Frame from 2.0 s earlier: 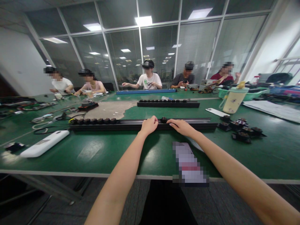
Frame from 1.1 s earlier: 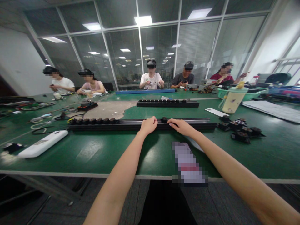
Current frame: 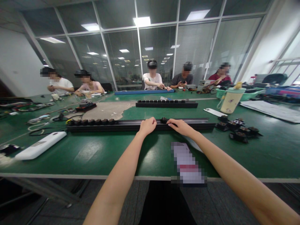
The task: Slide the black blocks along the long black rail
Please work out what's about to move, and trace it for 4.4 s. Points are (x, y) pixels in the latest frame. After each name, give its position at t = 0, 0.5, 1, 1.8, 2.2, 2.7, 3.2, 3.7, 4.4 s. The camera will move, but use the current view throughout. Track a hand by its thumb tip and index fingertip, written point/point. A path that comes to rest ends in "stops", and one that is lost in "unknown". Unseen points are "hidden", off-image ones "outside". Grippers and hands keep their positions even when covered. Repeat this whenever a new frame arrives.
right hand: (169, 125)/(166, 125) (169, 125)/(167, 125) (169, 125)/(168, 126) (171, 125)/(169, 126) (170, 125)/(169, 126) (171, 125)/(171, 126) stops

